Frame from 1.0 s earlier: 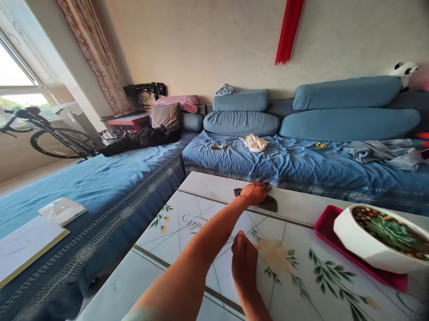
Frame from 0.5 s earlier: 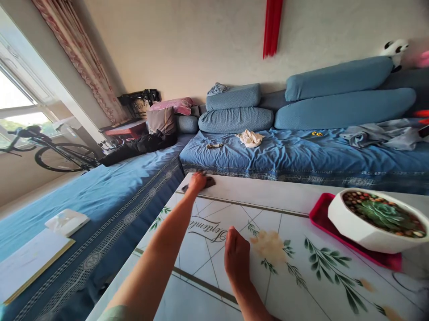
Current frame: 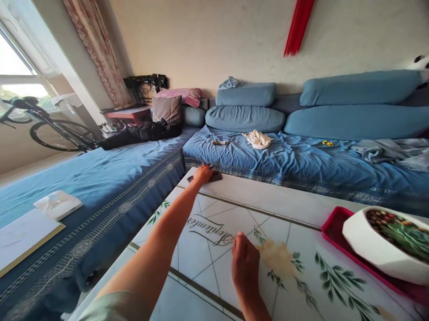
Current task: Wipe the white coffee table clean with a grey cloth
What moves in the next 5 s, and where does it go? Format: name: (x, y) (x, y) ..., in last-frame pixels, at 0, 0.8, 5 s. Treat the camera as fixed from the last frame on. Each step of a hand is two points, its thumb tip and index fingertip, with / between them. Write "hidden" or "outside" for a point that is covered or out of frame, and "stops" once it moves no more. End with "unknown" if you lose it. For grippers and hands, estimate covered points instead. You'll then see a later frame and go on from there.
grey cloth: (207, 187) (208, 202) (223, 233)
right hand: (240, 232)/(241, 254) (241, 231)/(238, 250) (222, 255)/(217, 270)

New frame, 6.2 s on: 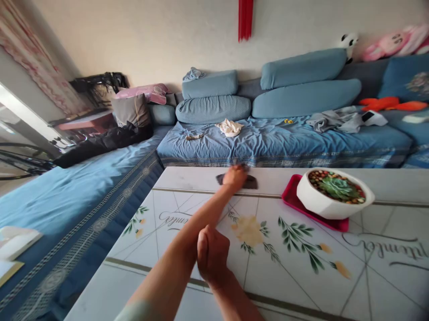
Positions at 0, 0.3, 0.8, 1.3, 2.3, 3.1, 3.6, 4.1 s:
grey cloth: (240, 180) (221, 179) (203, 182) (170, 209) (167, 204) (117, 281) (119, 307) (125, 271)
white succulent pot with pink tray: (333, 194) (333, 194) (333, 194) (333, 194) (314, 195) (199, 175) (173, 170) (161, 173)
left hand: (244, 176)/(244, 172) (224, 177)/(229, 177) (209, 177)/(212, 172) (175, 202)/(180, 194) (171, 197)/(174, 191) (128, 264)/(139, 243) (129, 297)/(145, 269) (130, 262)/(141, 242)
right hand: (207, 235)/(202, 247) (212, 227)/(207, 240) (208, 228)/(205, 241) (336, 218)/(328, 226) (338, 187)/(332, 187) (214, 165)/(211, 166) (186, 159)/(184, 162) (181, 189)/(192, 189)

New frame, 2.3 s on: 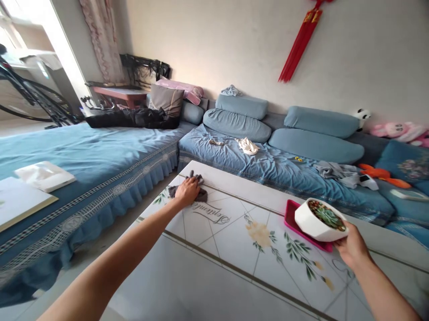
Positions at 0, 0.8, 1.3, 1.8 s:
grey cloth: (191, 191) (144, 238) (149, 257) (150, 232)
white succulent pot with pink tray: (320, 221) (227, 176) (203, 164) (200, 163)
left hand: (197, 186)/(198, 182) (156, 227)/(166, 213) (158, 253)/(174, 235) (157, 227)/(167, 213)
right hand: (338, 222)/(333, 220) (240, 172)/(236, 172) (216, 159)/(212, 161) (217, 182)/(219, 185)

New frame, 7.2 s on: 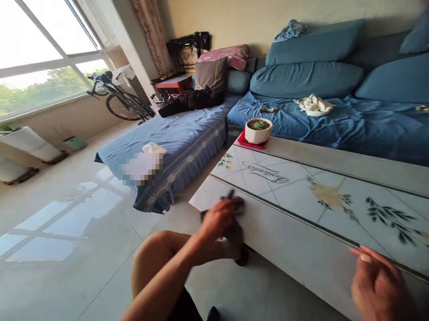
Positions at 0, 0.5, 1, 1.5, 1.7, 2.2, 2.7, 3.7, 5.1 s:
grey cloth: (228, 221) (312, 262) (227, 211) (293, 267) (243, 230) (315, 280) (329, 282) (304, 270) (231, 173)
left hand: (232, 215)/(240, 208) (324, 256)/(327, 239) (231, 209)/(234, 203) (307, 283)/(319, 285) (252, 244)/(263, 243) (332, 306)/(346, 309) outside (333, 307)/(330, 307) (238, 169)/(237, 165)

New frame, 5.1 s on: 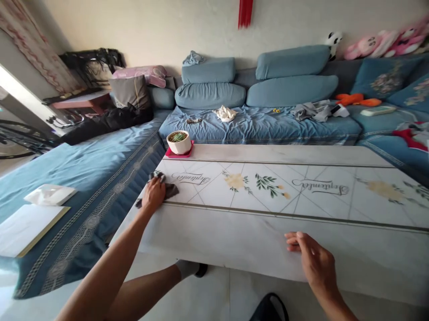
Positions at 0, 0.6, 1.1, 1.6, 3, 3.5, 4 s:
grey cloth: (161, 190) (214, 216) (242, 243) (204, 220) (181, 238) (237, 231) (199, 217)
smoky glass bowl with scraps: outside outside outside hidden (166, 165) stops
left hand: (166, 183)/(167, 179) (222, 210)/(228, 202) (247, 233)/(251, 219) (204, 211)/(206, 200) (180, 232)/(186, 220) (247, 221)/(246, 205) (183, 210)/(187, 199)
right hand: (300, 233)/(293, 245) outside unknown

